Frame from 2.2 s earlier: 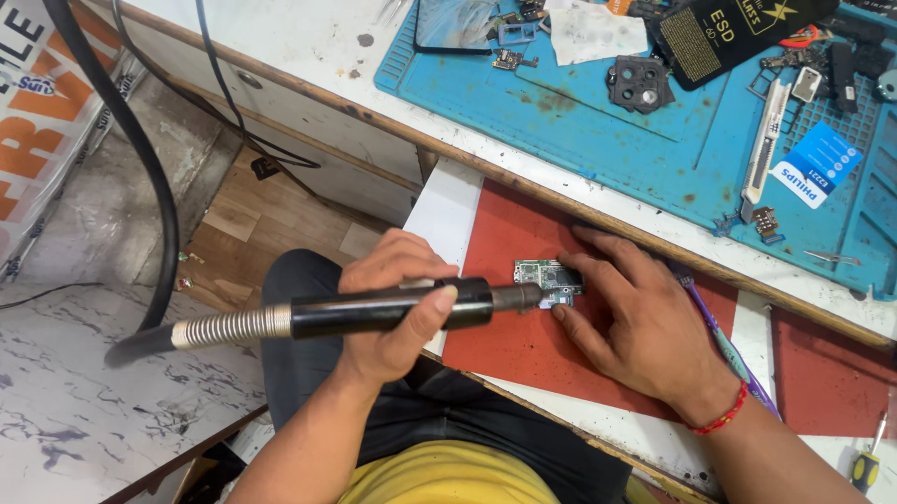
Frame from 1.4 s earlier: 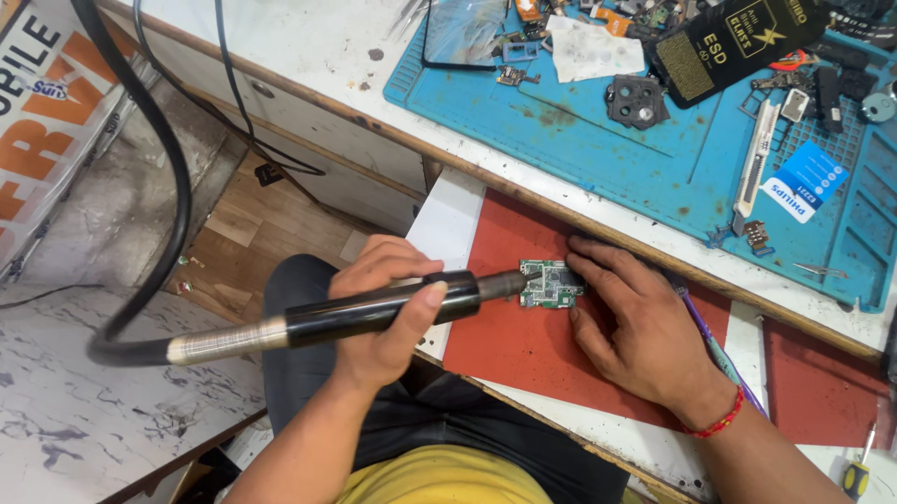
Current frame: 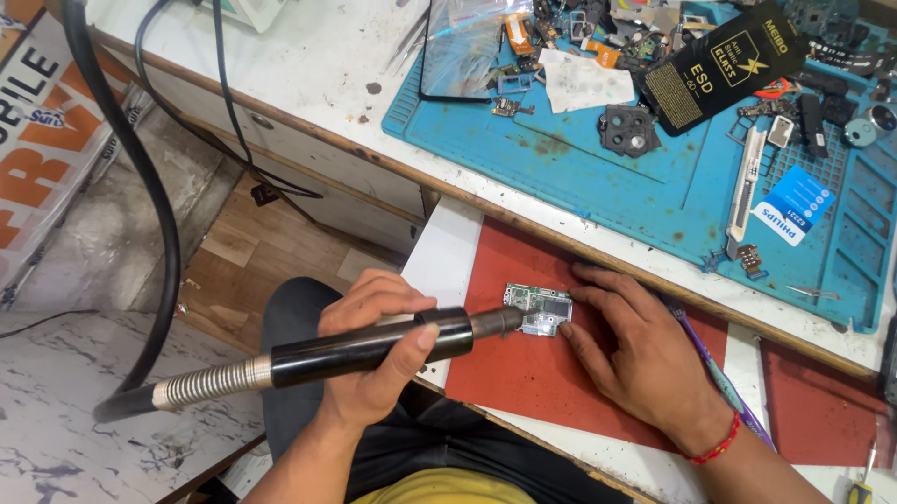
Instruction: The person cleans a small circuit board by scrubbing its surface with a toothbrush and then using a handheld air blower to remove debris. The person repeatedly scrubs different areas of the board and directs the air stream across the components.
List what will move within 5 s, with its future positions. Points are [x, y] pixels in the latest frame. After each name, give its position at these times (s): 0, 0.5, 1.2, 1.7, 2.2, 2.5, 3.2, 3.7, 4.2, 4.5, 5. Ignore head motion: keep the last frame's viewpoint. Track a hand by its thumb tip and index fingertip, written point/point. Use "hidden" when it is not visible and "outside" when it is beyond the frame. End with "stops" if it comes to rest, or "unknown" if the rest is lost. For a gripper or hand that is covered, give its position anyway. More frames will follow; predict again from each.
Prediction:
black hot air blower handpiece with hose: [378, 347] [390, 359] [394, 361] [391, 340] [394, 345] [385, 348] [385, 340] [385, 335] [386, 341] [392, 355] [389, 337]
left hand: [429, 333]/[422, 309] [441, 333]/[435, 308] [452, 347]/[450, 320] [450, 335]/[444, 312] [449, 341]/[445, 317] [442, 342]/[437, 312] [442, 337]/[438, 317] [445, 320]/[434, 298] [447, 327]/[435, 302] [449, 346]/[441, 314] [448, 333]/[439, 308]
right hand: [569, 332]/[575, 291] [566, 334]/[570, 291] [567, 336]/[563, 291] [564, 335]/[560, 293] [647, 441]/[650, 393] [669, 469]/[673, 426] [634, 414]/[634, 383] [559, 352]/[560, 288] [563, 343]/[562, 297] [558, 345]/[555, 304] [563, 334]/[561, 296]

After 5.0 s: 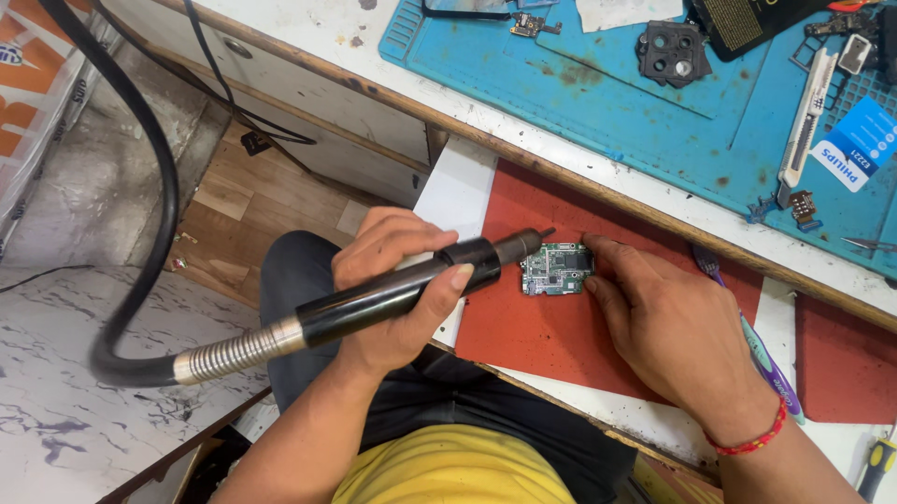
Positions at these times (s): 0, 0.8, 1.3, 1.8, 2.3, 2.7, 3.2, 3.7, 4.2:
black hot air blower handpiece with hose: [404, 291] [415, 307] [403, 294] [399, 288] [393, 290] [397, 300] [388, 292] [399, 300] [408, 310]
small green circuit board: [555, 269] [564, 267] [563, 270] [561, 267] [566, 264] stops
right hand: [594, 285]/[591, 243] [602, 282]/[603, 241] [599, 284]/[602, 242] [598, 282]/[601, 238] [607, 279]/[609, 238] [608, 293]/[598, 226] [601, 295]/[598, 227] [614, 284]/[597, 232] [612, 277]/[612, 237]

